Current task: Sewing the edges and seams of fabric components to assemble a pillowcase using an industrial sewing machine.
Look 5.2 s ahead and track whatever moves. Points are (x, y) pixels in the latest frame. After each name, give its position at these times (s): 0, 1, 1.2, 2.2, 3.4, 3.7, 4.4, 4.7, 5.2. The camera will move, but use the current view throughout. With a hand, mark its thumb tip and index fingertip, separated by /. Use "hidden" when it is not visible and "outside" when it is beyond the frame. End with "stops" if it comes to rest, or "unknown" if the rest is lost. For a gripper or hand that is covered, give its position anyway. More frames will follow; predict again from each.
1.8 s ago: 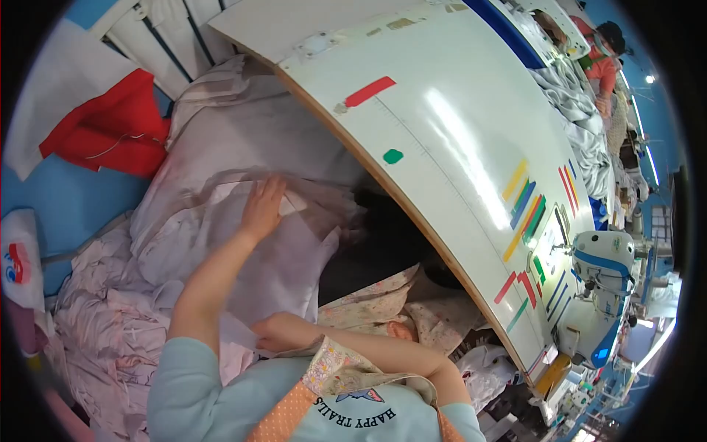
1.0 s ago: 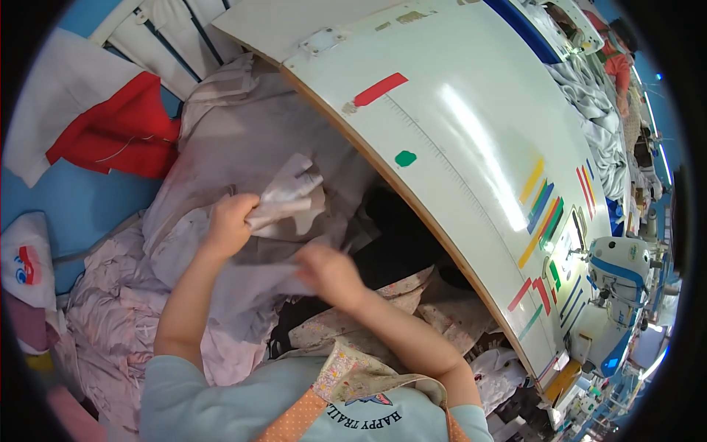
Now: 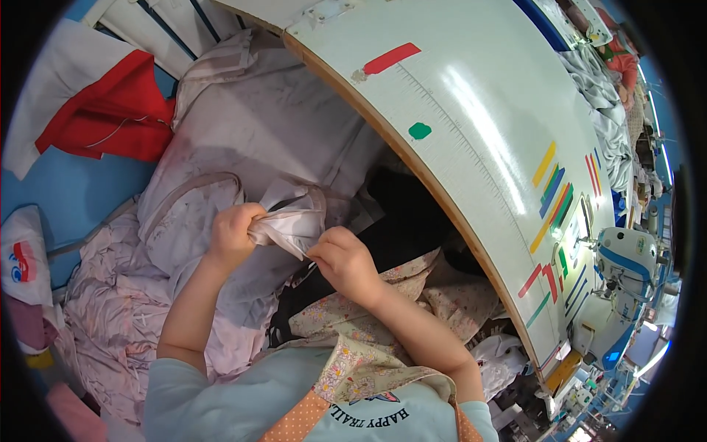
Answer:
pale lilac pillowcase fabric: (276, 241) (267, 237) (254, 232) (462, 160) (435, 338) (440, 341) (449, 351) (430, 328) (447, 337)
left hand: (260, 221)/(260, 213) (278, 218)/(283, 211) (287, 256)/(284, 250) unknown
right hand: (317, 254)/(314, 248) (320, 235)/(313, 221) (319, 259)/(308, 246) (631, 365)/(636, 355) (449, 363)/(457, 353) (444, 368)/(454, 350) (453, 377)/(465, 359) (462, 364)/(493, 362) (489, 362)/(493, 354)

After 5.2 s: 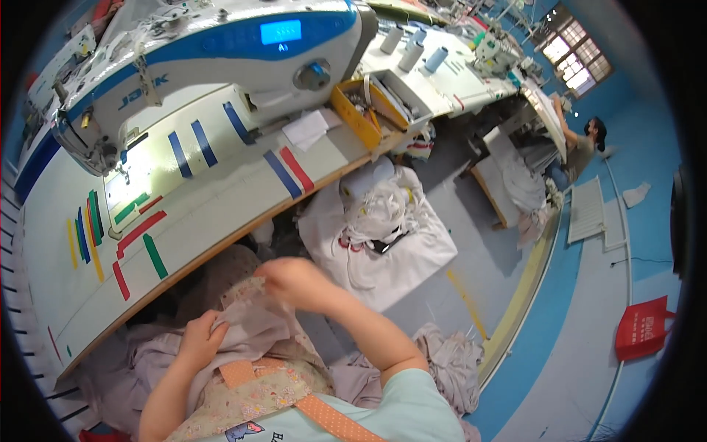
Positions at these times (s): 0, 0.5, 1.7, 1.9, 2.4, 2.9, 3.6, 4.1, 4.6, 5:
pale lilac pillowcase fabric: (226, 331) (199, 340) (174, 354) (174, 356) (172, 355) (170, 348) (173, 353) (176, 352) (178, 352) (167, 346)
thin dark pointed tool: hidden hidden (273, 338) (265, 328) (258, 322) (271, 314) (276, 299) (288, 301) (286, 327) (257, 307)
left hand: (226, 330)/(222, 321) (226, 324)/(224, 321) (223, 352)/(223, 342) (223, 355)/(223, 345) (229, 348)/(228, 332) (223, 335)/(239, 323) (238, 329)/(232, 329) (233, 325)/(238, 321) (228, 319)/(234, 312) (214, 317)/(222, 303)
right hand: (271, 282)/(264, 272) (387, 118)/(391, 118) (269, 343)/(263, 337) (259, 343)/(250, 324) (248, 335)/(246, 329) (257, 316)/(250, 311) (254, 318)/(258, 315) (264, 319)/(263, 300) (270, 324)/(262, 323) (247, 330)/(242, 327)

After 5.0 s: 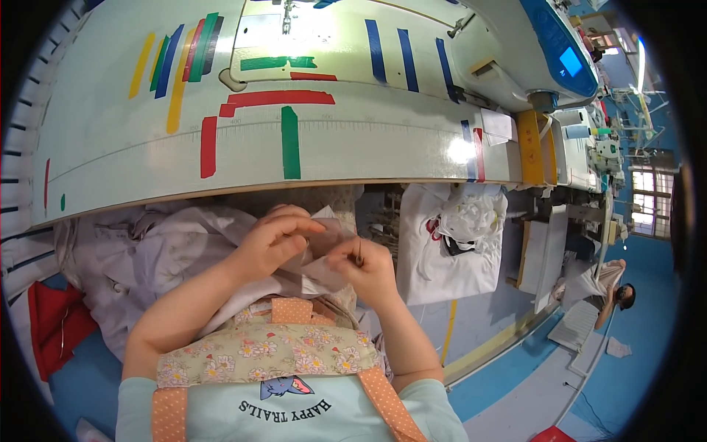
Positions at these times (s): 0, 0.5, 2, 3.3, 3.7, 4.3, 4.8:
pale lilac pillowcase fabric: (215, 249) (209, 253) (205, 254) (210, 252) (203, 255) (198, 256) (197, 258)
thin dark pointed tool: (357, 256) (381, 241) (365, 256) (367, 264) (357, 263) stops
left hand: (308, 246)/(316, 231) (324, 266)/(320, 248) (310, 255)/(307, 248) (320, 266)/(320, 259) (318, 264)/(317, 258) (317, 265)/(315, 259) (316, 265)/(311, 258)
right hand: (329, 273)/(327, 268) (344, 239)/(348, 235) (328, 252)/(329, 249) (342, 256)/(350, 256) (338, 262)/(339, 249) (337, 261)/(335, 252) (344, 259)/(340, 253)

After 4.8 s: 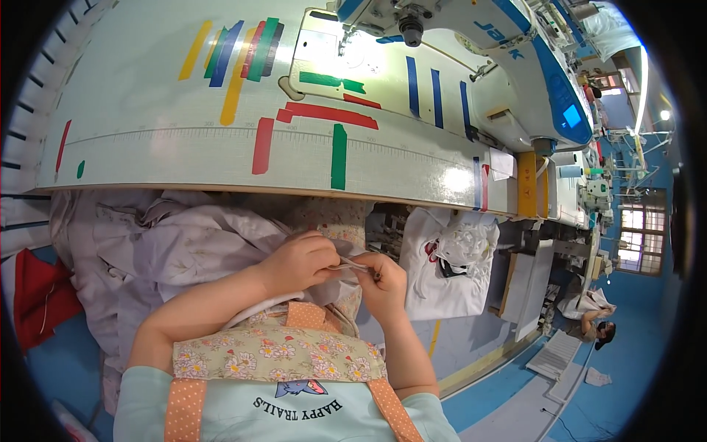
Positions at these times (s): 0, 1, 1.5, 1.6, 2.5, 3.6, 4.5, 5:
pale lilac pillowcase fabric: (215, 252) (204, 283) (211, 273) (214, 273) (224, 264) (278, 252) (189, 266) (199, 268)
left hand: (332, 272)/(329, 264) (79, 280)/(77, 274) (104, 274)/(106, 272) (111, 274)/(111, 268) (164, 290)/(162, 294) (134, 270)/(135, 271) (65, 271)/(60, 271) (79, 278)/(78, 273)
right hand: (357, 269)/(355, 262) (539, 222)/(539, 217) (520, 225)/(520, 219) (515, 226)/(515, 222) (499, 227)/(500, 226) (477, 241)/(480, 239) (498, 228)/(500, 225) (489, 230)/(493, 228)

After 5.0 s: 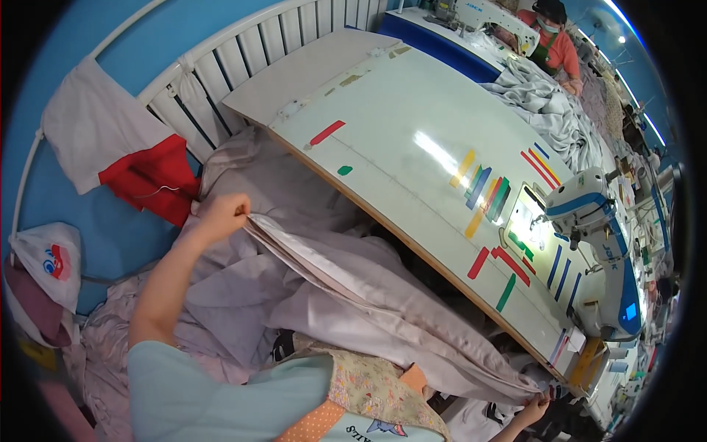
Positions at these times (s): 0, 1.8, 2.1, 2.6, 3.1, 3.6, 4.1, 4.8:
pale lilac pillowcase fabric: (353, 301) (370, 321) (365, 322) (366, 315) (365, 312) (359, 311) (349, 306) (350, 314)
left hand: (243, 219)/(246, 215) (259, 275)/(262, 271) (262, 278)/(267, 277) (222, 224)/(224, 222) (168, 157)/(178, 148) (216, 174)/(212, 173) (211, 179)/(206, 179) (207, 184)/(200, 184)
right hand: (539, 392)/(542, 392) (527, 385)/(528, 386) (525, 386)/(525, 387) (539, 389)/(540, 389) (522, 410)/(525, 409) (473, 373)/(481, 367) (413, 342)/(416, 334) (398, 378)/(401, 364)

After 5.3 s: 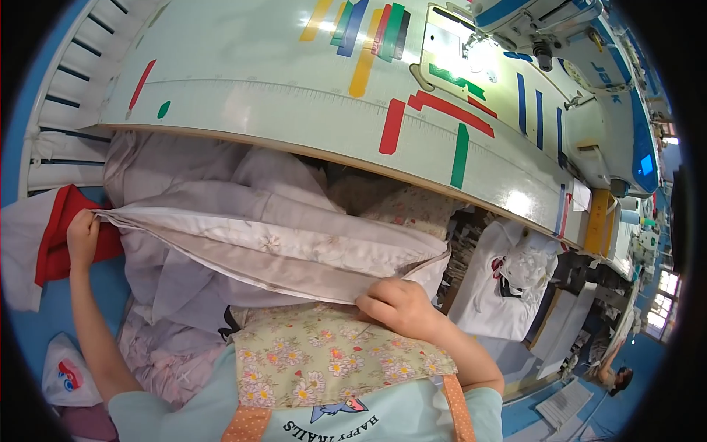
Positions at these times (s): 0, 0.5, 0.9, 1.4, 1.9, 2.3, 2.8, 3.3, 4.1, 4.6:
thin dark pointed tool: hidden hidden (361, 335) (372, 311) (382, 288) (388, 277) (391, 247) (355, 230) (361, 236) (373, 305)
right hand: (366, 316)/(362, 302) (367, 314)/(349, 302) (370, 314)/(363, 300) (369, 308)/(356, 298) (372, 290)/(372, 281) (375, 281)/(382, 272) (381, 256)/(385, 251) (364, 242)/(369, 237) (373, 245)/(378, 241) (385, 283)/(384, 278)

